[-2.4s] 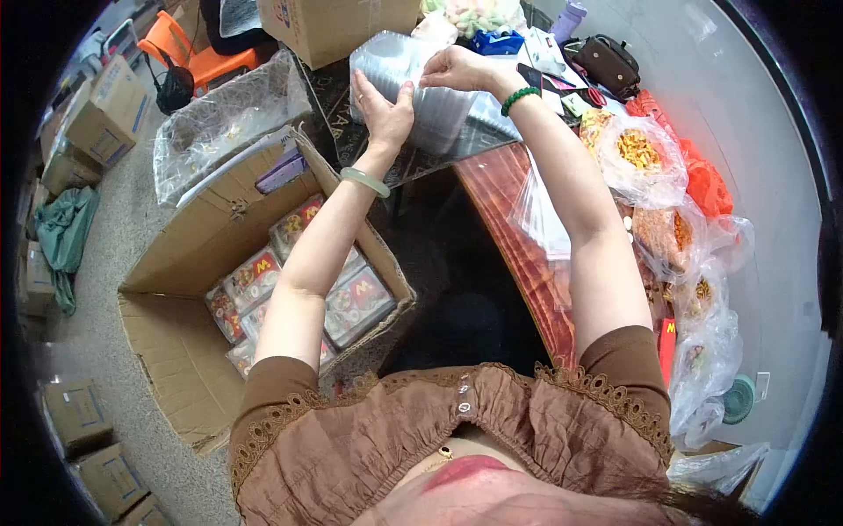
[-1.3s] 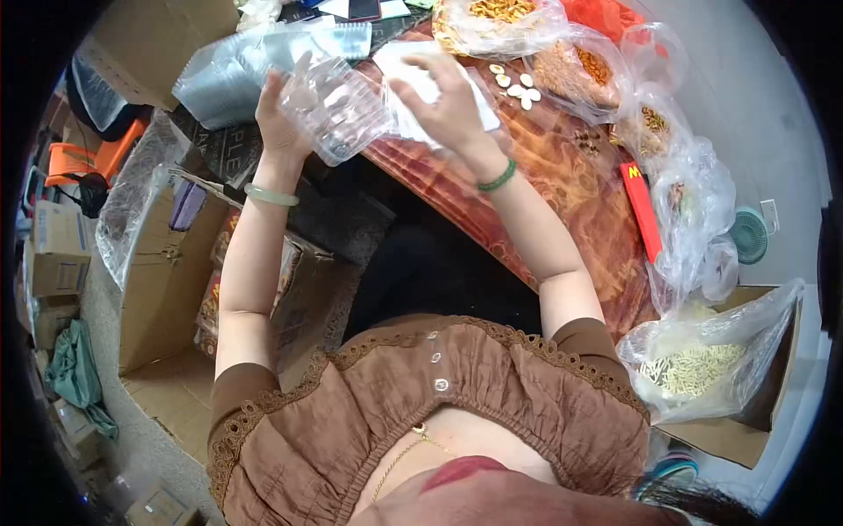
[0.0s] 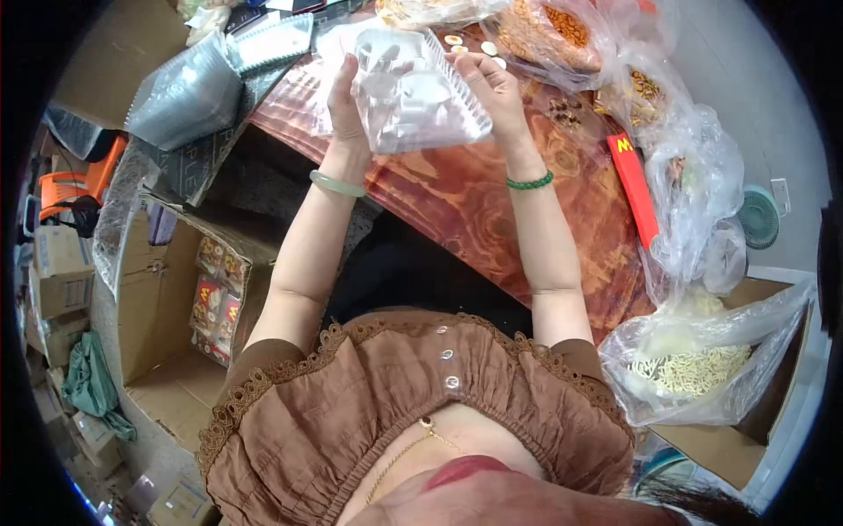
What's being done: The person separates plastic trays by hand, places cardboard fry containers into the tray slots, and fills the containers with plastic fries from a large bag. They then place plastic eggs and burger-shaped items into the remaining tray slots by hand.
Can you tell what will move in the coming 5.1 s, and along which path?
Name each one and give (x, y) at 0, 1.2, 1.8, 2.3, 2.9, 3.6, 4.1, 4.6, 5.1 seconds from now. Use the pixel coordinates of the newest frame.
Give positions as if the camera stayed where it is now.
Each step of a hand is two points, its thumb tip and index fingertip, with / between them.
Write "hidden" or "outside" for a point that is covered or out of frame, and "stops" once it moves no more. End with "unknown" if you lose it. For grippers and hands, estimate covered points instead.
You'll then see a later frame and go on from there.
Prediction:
clear plastic tray: hidden hidden hidden hidden (600, 239) (592, 208) stops
clear plastic tray: hidden hidden hidden hidden hidden hidden hidden (475, 206) (478, 246)
clear plastic tray: (415, 89) (467, 143) (409, 160) (500, 163) (481, 190) (519, 188) (482, 185) (362, 253) (507, 229)
left hand: (342, 59)/(378, 41) (482, 152)/(460, 110) (384, 129)/(397, 109) (504, 164)/(526, 143) (484, 177)/(492, 169) (529, 189)/(529, 157) (502, 212)/(456, 134) (351, 258)/(358, 174) (512, 252)/(484, 172)
right hand: (453, 67)/(443, 57) (479, 181)/(479, 171) (519, 114)/(519, 110) (509, 204)/(506, 194) (631, 227)/(626, 236) (550, 229)/(554, 217) (484, 231)/(484, 224) (507, 186)/(509, 189) (519, 286)/(536, 266)

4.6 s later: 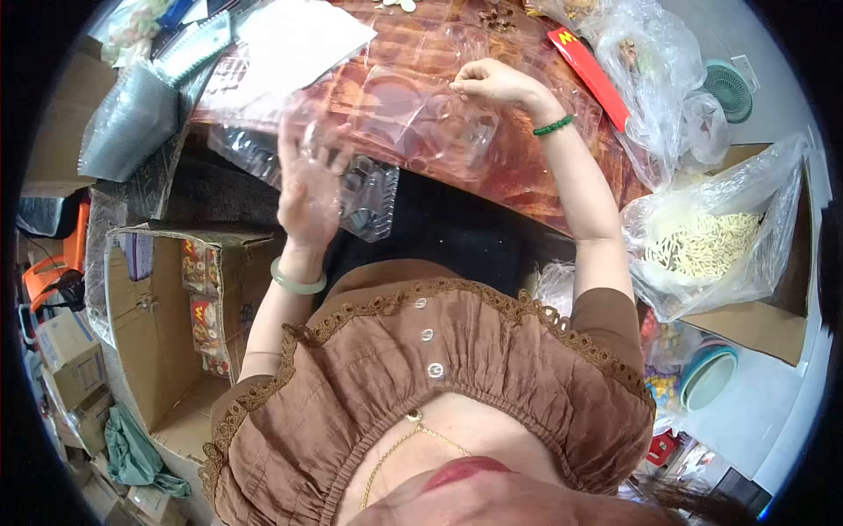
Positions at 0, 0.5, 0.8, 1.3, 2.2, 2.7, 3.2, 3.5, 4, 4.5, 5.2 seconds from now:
clear plastic tray: (428, 121) (429, 130) (550, 177) (546, 155) stops
clear plastic tray: (310, 174) (452, 99) (419, 130) (442, 100) (523, 107) stops
red cardboard fry container: hidden hidden hidden hidden (637, 120) (676, 126) (688, 255) (657, 210) (648, 218) (647, 220) (664, 232)
handful of pale plastic fries: hidden hidden hidden hidden hidden hidden hidden hidden (659, 204) (661, 208) (690, 226)
left hand: (295, 176)/(292, 108) (462, 114)/(416, 65) (435, 165)/(437, 128) (452, 112)/(454, 92) (616, 124)/(643, 109) (673, 119)/(670, 116) (687, 255)/(688, 252) (659, 213)/(657, 204) (650, 221)/(647, 216) (649, 225)/(645, 218) (665, 235)/(662, 231)
right hand: (452, 89)/(457, 94) (486, 156)/(494, 121) (594, 165)/(593, 159) (607, 135)/(611, 137) (643, 140)/(643, 140) (690, 169)/(693, 164) (667, 212)/(681, 210) (661, 217)/(672, 207) (653, 216)/(663, 211) (657, 218)/(666, 217) (690, 232)/(695, 229)

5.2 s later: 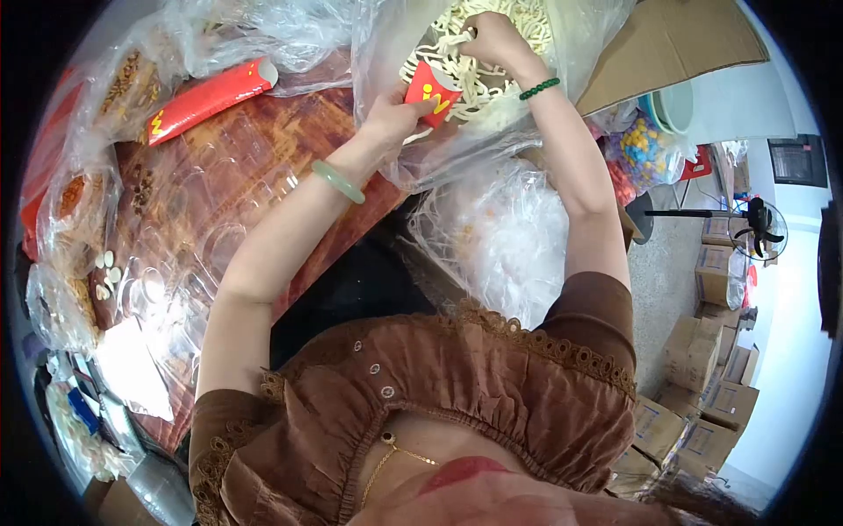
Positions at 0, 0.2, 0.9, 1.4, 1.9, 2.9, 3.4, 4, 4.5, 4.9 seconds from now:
red cardboard fry container: (432, 93) (428, 81) (428, 83) (427, 84) (418, 79) (423, 83) (425, 90) (427, 97) (427, 102) (426, 105)
handful of pale plastic fries: (454, 42) (439, 49) (433, 59) (438, 65) (430, 55) (435, 58) (436, 64) (442, 80) stops
left hand: (435, 97)/(432, 92) (434, 86)/(428, 82) (434, 85)/(431, 79) (436, 89)/(433, 78) (424, 80)/(425, 67) (425, 84)/(431, 73) (422, 99)/(426, 79) (432, 103)/(432, 86) (429, 108)/(430, 91) (427, 114)/(429, 94)
right hand: (461, 49)/(465, 34) (447, 57)/(448, 39) (435, 67)/(426, 57) (436, 71)/(430, 62) (459, 70)/(470, 39) (452, 88)/(464, 70) (480, 66)/(486, 66) (451, 83)/(439, 68) (443, 85)/(438, 77) (445, 71)/(443, 60)

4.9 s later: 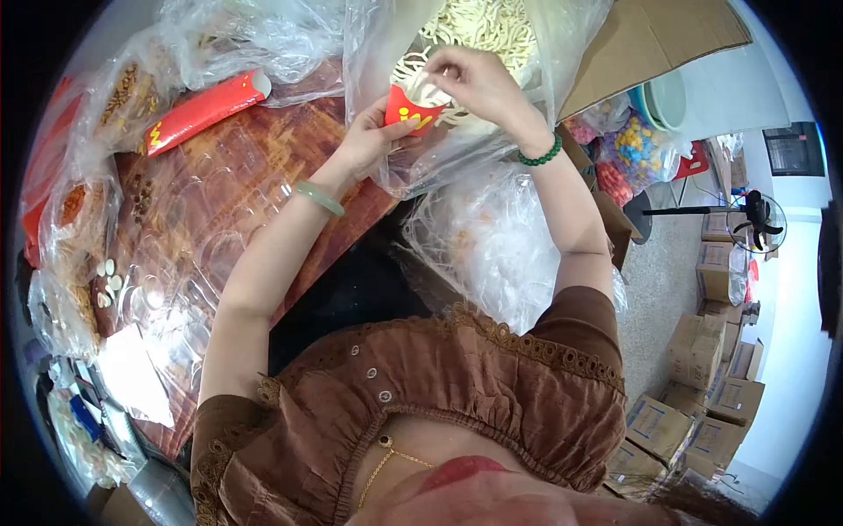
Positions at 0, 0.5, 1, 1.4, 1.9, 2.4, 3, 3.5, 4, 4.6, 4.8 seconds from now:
red cardboard fry container: (414, 110) (414, 111) (379, 121) (196, 178) (189, 213) stops
red cardboard fry container: hidden hidden hidden hidden hidden (231, 97) (237, 71) (360, 89) (408, 106) (436, 146) (437, 136)
handful of pale plastic fries: (424, 89) (423, 91) (385, 101) (186, 158) hidden hidden (182, 194) stops
left hand: (414, 119)/(416, 100) (413, 120)/(415, 98) (385, 127)/(384, 107) (199, 181)/(199, 166) (193, 227)/(148, 200) (223, 119)/(207, 75) (245, 72)/(250, 47) (348, 98)/(367, 71) (404, 115)/(413, 93) (437, 158)/(438, 144) (437, 143)/(440, 131)
right hand: (429, 76)/(426, 66) (442, 82)/(436, 82) (393, 96)/(389, 90) (189, 171)/(188, 164) (179, 209)/(177, 202) (251, 101)/(257, 97) (272, 74)/(266, 65) (465, 22)/(479, 9) (461, 23)/(472, 4) (428, 85)/(440, 62) (433, 82)/(437, 59)

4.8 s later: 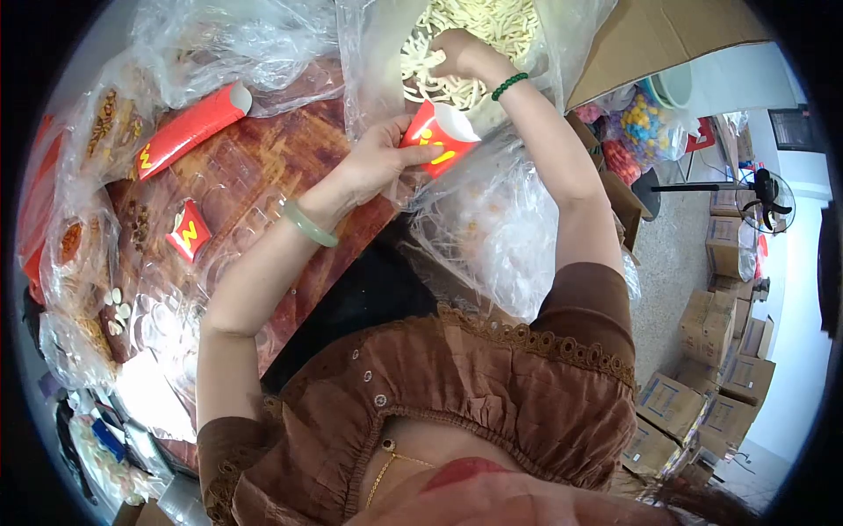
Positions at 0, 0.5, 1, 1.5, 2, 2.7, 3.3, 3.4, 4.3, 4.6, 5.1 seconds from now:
red cardboard fry container: (440, 138) (435, 118) (437, 96) (430, 81) (428, 82) (430, 82) (425, 96) (431, 95) (210, 221) (193, 268) (203, 296)
handful of pale plastic fries: (421, 57) (454, 35) (456, 40) (429, 57) (435, 58) (444, 54) (438, 75) (442, 76) (210, 188) (190, 237) (189, 263)
left hand: (440, 146)/(442, 132) (441, 126)/(438, 116) (441, 101)/(435, 91) (439, 84)/(429, 79) (440, 85)/(429, 70) (433, 86)/(427, 67) (436, 98)/(431, 78) (435, 99)/(431, 79) (218, 236)/(201, 212) (202, 282)/(184, 258) (211, 295)/(198, 274)
right hand: (431, 74)/(433, 49) (455, 54)/(465, 37) (465, 46)/(475, 21) (442, 59)/(441, 38) (439, 66)/(427, 55) (464, 53)/(468, 58) (440, 95)/(441, 88) (445, 66)/(445, 56) (218, 189)/(210, 170) (170, 243)/(159, 227) (198, 296)/(184, 288)

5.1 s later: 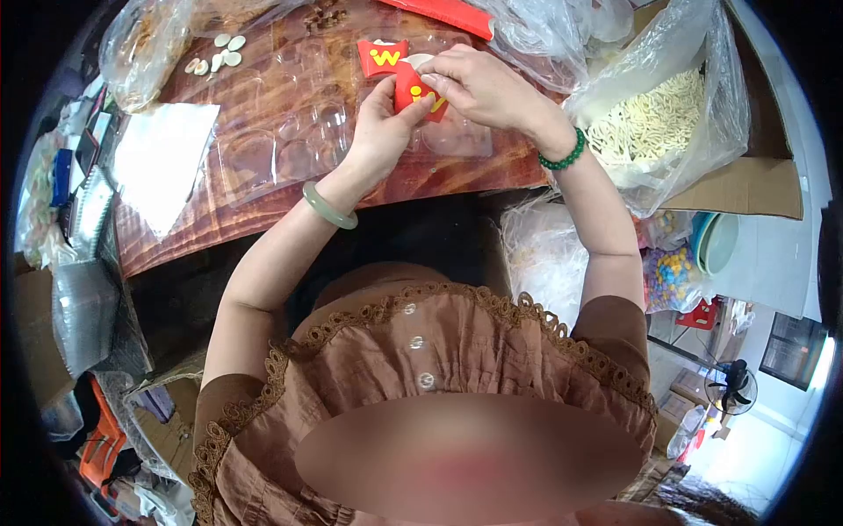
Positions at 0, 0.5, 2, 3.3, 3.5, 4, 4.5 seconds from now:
red cardboard fry container: (420, 89) (400, 130) (429, 106) stops
red cardboard fry container: hidden hidden (524, 11) (610, 162) (616, 155) (617, 128) (617, 132)
handful of pale plastic fries: (423, 64) hidden (409, 101) stops
left hand: (429, 96)/(423, 77) (413, 155)/(391, 81) (517, 22)/outside (610, 170)/(609, 164) (619, 162)/(614, 155) (623, 134)/(617, 128) (622, 139)/(617, 131)
right hand: (432, 83)/(422, 68) (393, 118)/(392, 107) (541, 38)/(542, 36) (622, 129)/(631, 129) (634, 128)/(642, 123) (637, 131)/(637, 125) (632, 128)/(632, 126)

